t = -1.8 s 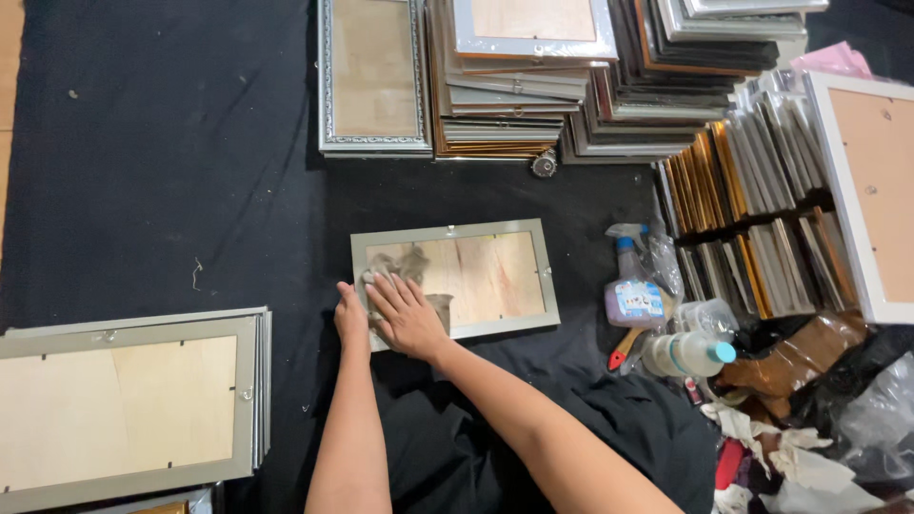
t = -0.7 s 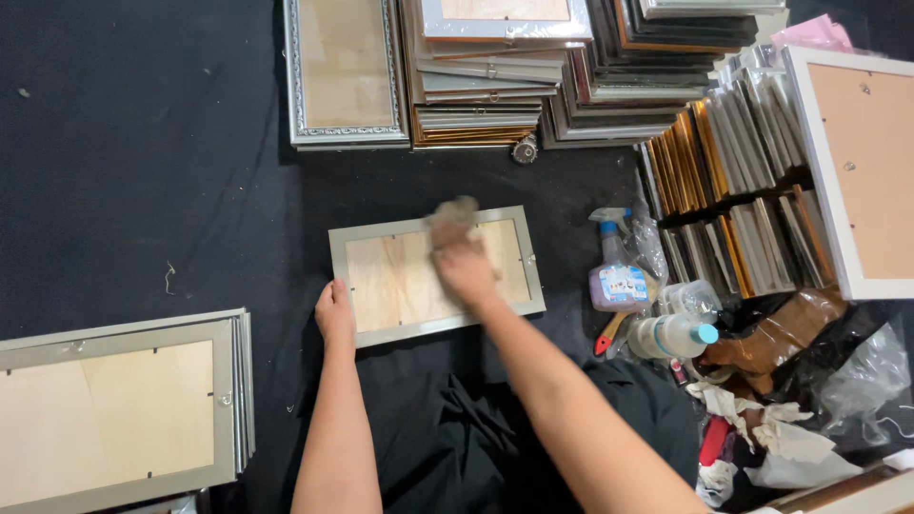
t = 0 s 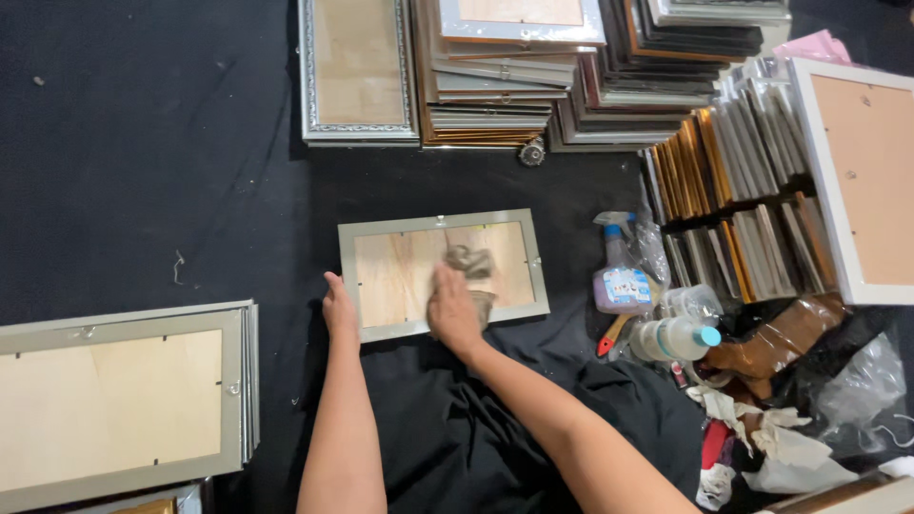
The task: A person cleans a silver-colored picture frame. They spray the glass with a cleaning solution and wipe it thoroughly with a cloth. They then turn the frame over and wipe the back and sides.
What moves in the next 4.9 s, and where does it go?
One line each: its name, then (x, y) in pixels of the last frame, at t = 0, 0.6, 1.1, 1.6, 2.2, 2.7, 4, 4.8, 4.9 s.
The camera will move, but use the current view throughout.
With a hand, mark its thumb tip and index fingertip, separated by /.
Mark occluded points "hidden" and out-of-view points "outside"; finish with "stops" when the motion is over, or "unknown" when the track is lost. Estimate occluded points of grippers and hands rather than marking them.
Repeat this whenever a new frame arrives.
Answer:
gray-beige cleaning cloth: (467, 278) (494, 228) (390, 245) (527, 270) (529, 259) (376, 276) (551, 283) (482, 287) (484, 282)
left hand: (327, 269)/(346, 274) (323, 269)/(349, 272) (314, 271)/(349, 270) (324, 269)/(351, 271) (331, 269)/(349, 275) (321, 273)/(348, 277) (360, 281)/(348, 283) (489, 295)/(502, 274) (478, 291)/(495, 278)
right hand: (436, 297)/(437, 265) (483, 245)/(477, 223) (367, 266)/(368, 235) (502, 275)/(516, 252) (488, 271)/(491, 254) (362, 305)/(353, 284) (561, 270)/(562, 265) (543, 274)/(543, 262) (543, 274)/(541, 262)

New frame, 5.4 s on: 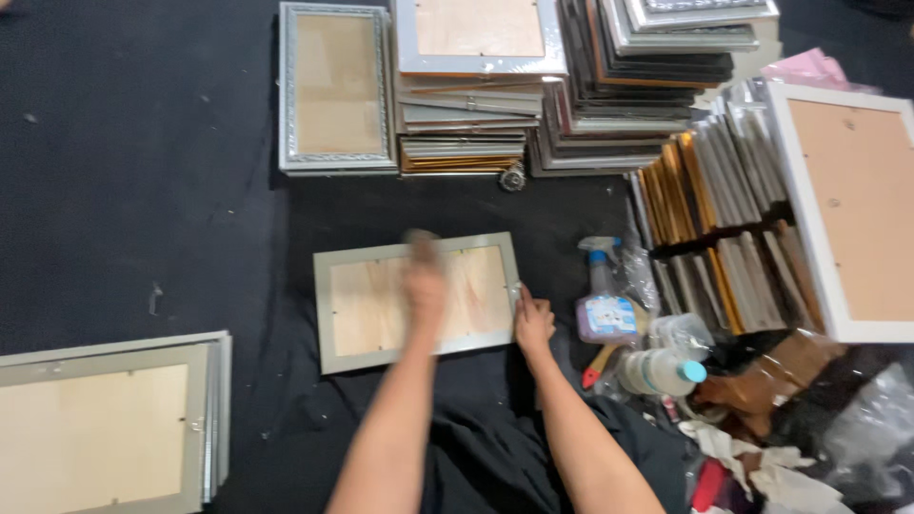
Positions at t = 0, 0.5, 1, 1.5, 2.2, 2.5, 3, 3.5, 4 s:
gray-beige cleaning cloth: (421, 250) (327, 264) (460, 242) (514, 263) (496, 261) (493, 278) (318, 275) (406, 305) (330, 328)
left hand: (419, 267)/(420, 248) (335, 275)/(329, 256) (459, 259)/(466, 240) (504, 281)/(519, 267) (490, 272)/(494, 263) (476, 291)/(489, 276) (329, 291)/(317, 276) (398, 327)/(407, 312) (332, 338)/(312, 319)

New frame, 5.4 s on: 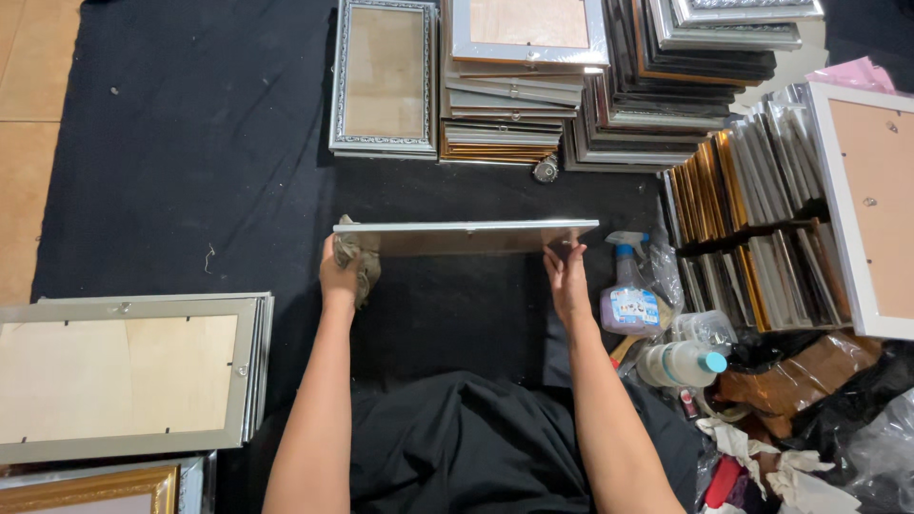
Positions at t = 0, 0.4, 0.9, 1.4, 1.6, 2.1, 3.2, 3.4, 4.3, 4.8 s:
silver ornate picture frame: (464, 237) (458, 252) (456, 250) (448, 263) (447, 268) (450, 271) (445, 274) (442, 275) stops
gray-beige cleaning cloth: (358, 260) (343, 276) (344, 280) (326, 298) (353, 289) (411, 317) (378, 270) (481, 269) (520, 280) (412, 286)
left hand: (358, 247)/(345, 227) (331, 258)/(311, 253) (354, 270)/(327, 262) (339, 291)/(315, 288) (365, 282)/(350, 260) (467, 308)/(474, 286) (401, 229)/(392, 217) (525, 237)/(516, 216) (511, 283)/(515, 276) (412, 299)/(409, 283)
right hand: (583, 242)/(573, 228) (595, 237)/(573, 237) (567, 252)/(572, 246) (540, 285)/(547, 280) (535, 293)/(544, 287) (542, 298)/(550, 283) (537, 298)/(544, 285) (535, 296)/(543, 284) (535, 294)/(539, 281) (536, 291)/(537, 276)

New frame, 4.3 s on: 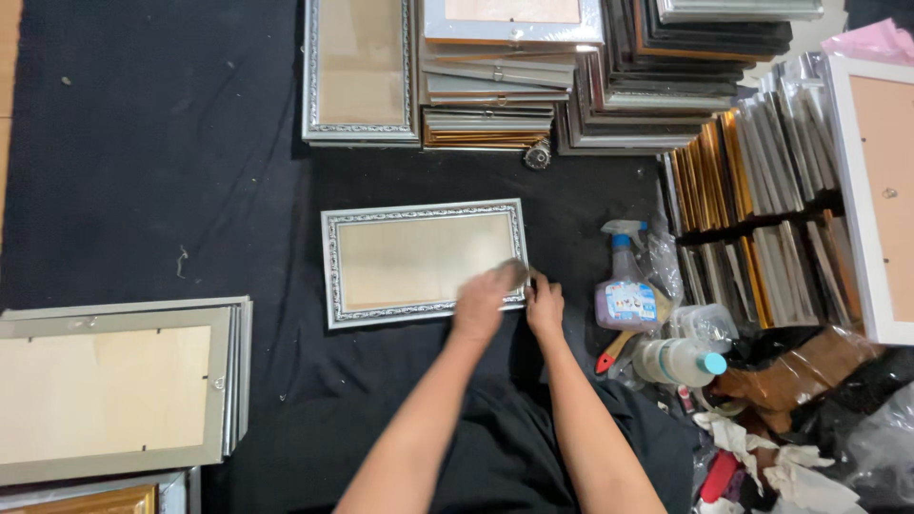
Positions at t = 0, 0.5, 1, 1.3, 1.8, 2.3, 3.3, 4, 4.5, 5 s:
gray-beige cleaning cloth: (510, 277) (396, 286) (472, 302) (504, 301) (529, 248) (480, 235) (366, 312) (349, 238) (373, 208) (535, 219)
left hand: (500, 281)/(505, 273) (396, 299)/(392, 283) (468, 316)/(482, 304) (493, 311)/(504, 305) (511, 249)/(515, 246) (475, 216)/(481, 213) (353, 322)/(340, 311) (361, 250)/(353, 233) (382, 206)/(382, 201) (532, 229)/(536, 229)

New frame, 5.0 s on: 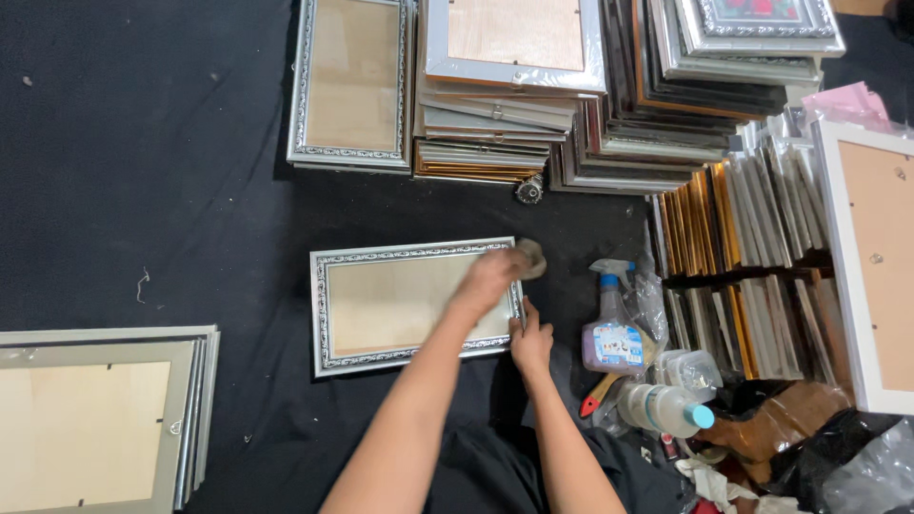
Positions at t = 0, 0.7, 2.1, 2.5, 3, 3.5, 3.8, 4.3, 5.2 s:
silver ornate picture frame: (416, 306) (416, 316) (409, 313) (412, 309) (410, 309) (406, 310) (403, 309) (431, 361) (413, 367)
gray-beige cleaning cloth: (526, 260) (398, 308) (496, 328) (498, 276) (439, 248) (373, 280) (299, 295) (331, 329) (283, 345)
left hand: (522, 271)/(526, 270) (418, 332)/(401, 324) (491, 330)/(496, 324) (490, 287)/(495, 282) (428, 267)/(432, 262) (361, 295)/(367, 291) (296, 314)/(291, 306) (328, 349)/(313, 331) (307, 325)/(310, 323)
right hand: (514, 319)/(525, 302) (513, 321)/(523, 303) (520, 332)/(515, 308) (521, 329)/(516, 307) (525, 333)/(517, 306) (527, 333)/(516, 304) (526, 334)/(514, 303) (519, 314)/(531, 328) (559, 304)/(556, 299)

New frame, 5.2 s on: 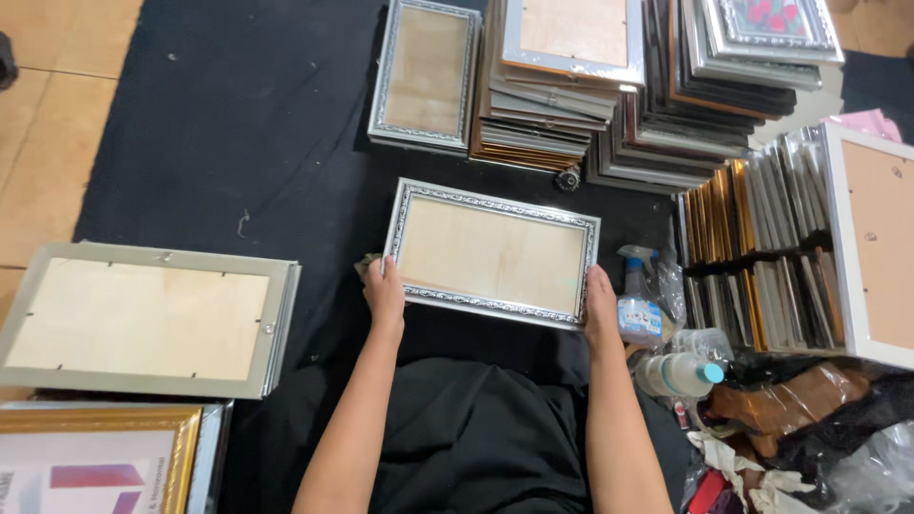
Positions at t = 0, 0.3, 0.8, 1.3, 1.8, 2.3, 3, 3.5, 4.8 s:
silver ornate picture frame: (491, 253) (418, 265) (79, 346) (17, 358) (14, 344) (81, 431) stops
gray-beige cleaning cloth: (367, 268) (361, 274) (350, 284) (350, 284) (350, 284) (359, 309) (381, 392) stops
silver ornate picture frame: (427, 73) (427, 73) (427, 73) (427, 73) (427, 73) (427, 73) (403, 137) (390, 135) (472, 275)
left hand: (387, 254)/(385, 258) (325, 255)/(325, 257) (58, 318)/(65, 322) outside outside (227, 294)/(194, 268) (360, 208)/(334, 197) (337, 178)/(329, 199) (432, 288)/(428, 298)
right hand: (592, 263)/(589, 262) (543, 266)/(544, 260) (318, 295)/(319, 287) (257, 334)/(273, 308) (248, 332)/(256, 295) (346, 311)/(341, 303) (440, 214)/(456, 200) (446, 197)/(447, 204) (527, 294)/(519, 304)

